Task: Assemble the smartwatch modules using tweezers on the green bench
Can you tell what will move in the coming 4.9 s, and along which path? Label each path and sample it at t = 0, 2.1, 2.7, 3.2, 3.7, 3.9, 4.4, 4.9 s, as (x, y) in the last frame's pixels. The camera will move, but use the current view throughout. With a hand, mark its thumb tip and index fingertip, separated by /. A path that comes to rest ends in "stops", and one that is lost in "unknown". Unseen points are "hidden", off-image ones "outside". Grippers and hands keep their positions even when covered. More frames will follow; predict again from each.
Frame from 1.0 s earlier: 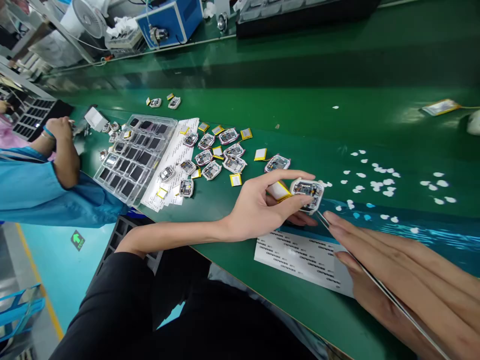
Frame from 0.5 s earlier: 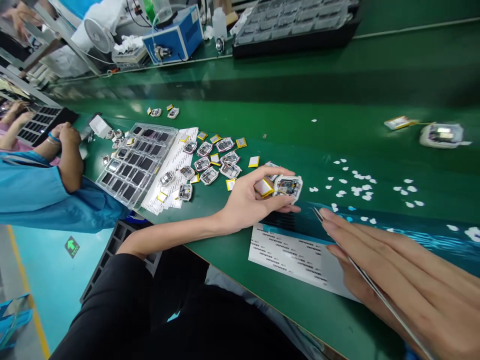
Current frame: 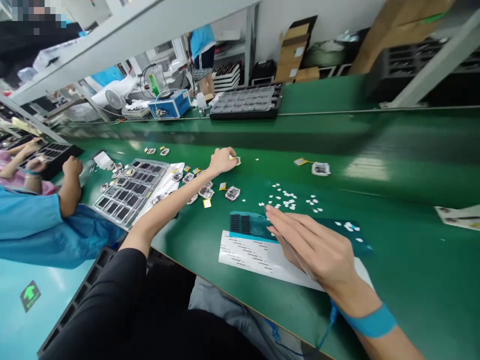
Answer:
metal tweezers: (299, 260) hidden hidden hidden (284, 250) (287, 254) (274, 252) (262, 250)
white smartwatch module with battery: (235, 160) hidden (207, 165) stops
white smartwatch module with battery: (321, 169) (218, 173) (261, 216) (250, 222) (258, 236) (258, 236) (254, 229) (255, 229)
left hand: (238, 160)/(239, 158) (221, 172)/(225, 167) (269, 217)/(271, 208) (249, 219)/(261, 217) (254, 228)/(261, 231) (255, 227)/(260, 229) (253, 224)/(257, 222) (254, 226)/(255, 219)

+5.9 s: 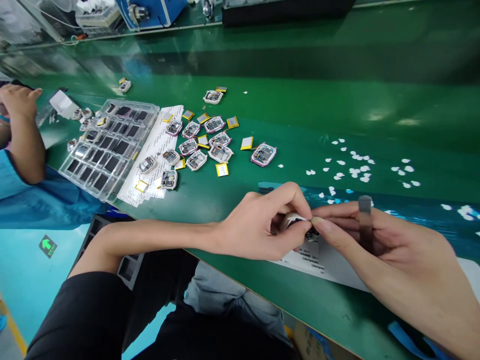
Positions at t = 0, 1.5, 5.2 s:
metal tweezers: (365, 222) (424, 272) (389, 217)
white smartwatch module with battery: (300, 225) (309, 245) (288, 146)
left hand: (311, 227)/(301, 218) (315, 247)/(331, 257) (285, 147)/(300, 136)
right hand: (312, 220)/(307, 221) (394, 253)/(377, 279) (359, 214)/(332, 214)

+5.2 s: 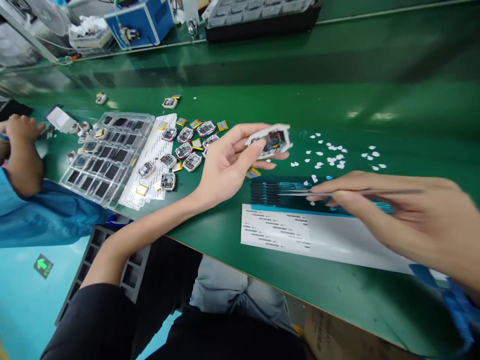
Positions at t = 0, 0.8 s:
metal tweezers: (356, 192) (330, 188)
white smartwatch module with battery: (270, 141) (279, 206)
left hand: (266, 141)/(279, 132) (274, 203)/(270, 200)
right hand: (333, 192)/(314, 197) (310, 190)/(291, 184)

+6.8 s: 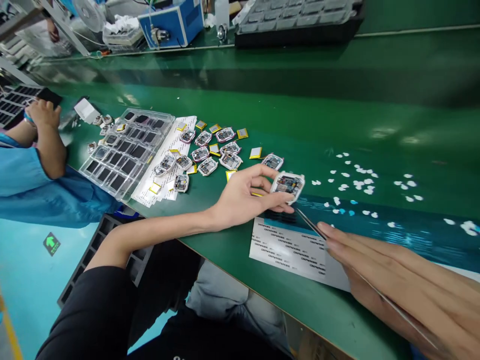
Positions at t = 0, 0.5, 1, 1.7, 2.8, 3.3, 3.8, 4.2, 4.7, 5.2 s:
metal tweezers: (364, 278) (392, 300) (379, 293) hidden (397, 281) (387, 278) (371, 274) (352, 279) (402, 252) (477, 261)
white smartwatch module with battery: (288, 186) (274, 119) (242, 116) stops
purple smartwatch module with battery: (273, 162) (273, 162) (273, 162) (329, 215) (322, 238) (323, 240) (317, 231) (310, 236) (322, 247) (316, 232)
left hand: (308, 202)/(281, 184) (260, 132)/(272, 123) (255, 134)/(264, 130) (341, 208)/(331, 198) (334, 246)/(337, 239) (329, 241)/(340, 242) (319, 238)/(317, 221) (325, 240)/(311, 234) (336, 252)/(331, 240) (334, 235)/(317, 233)
right hand: (353, 276)/(328, 242) (339, 252)/(352, 257) (334, 246)/(344, 253) (362, 236)/(369, 218) (350, 233)/(338, 226) (370, 230)/(361, 203) (363, 246)/(352, 218) (352, 278)/(342, 248) (336, 237)/(324, 241) outside/(402, 245)

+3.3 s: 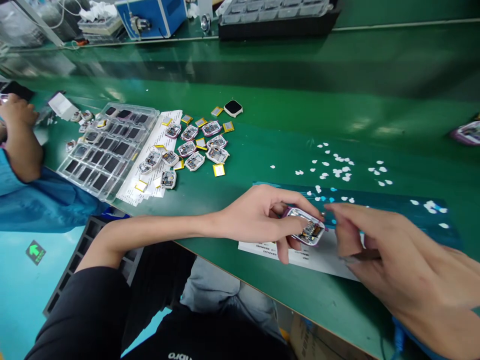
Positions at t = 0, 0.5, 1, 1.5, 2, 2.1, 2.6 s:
metal tweezers: (361, 257) (348, 254) (333, 260) (374, 231) (436, 234) (427, 222) (378, 210)
purple smartwatch module with battery: (305, 226) (299, 218) (294, 223) (304, 232) (298, 219) stops
left hand: (310, 226)/(320, 227) (301, 224)/(300, 208) (306, 225)/(294, 221) (317, 237)/(312, 225) (315, 221)/(300, 220) (315, 219)/(298, 217) (308, 212)/(293, 211)
right hand: (348, 213)/(337, 187) (341, 229)/(330, 202) (332, 260)/(324, 233) (316, 222)/(306, 227) (448, 187)/(375, 225) (426, 183)/(366, 228) (352, 192)/(343, 233)

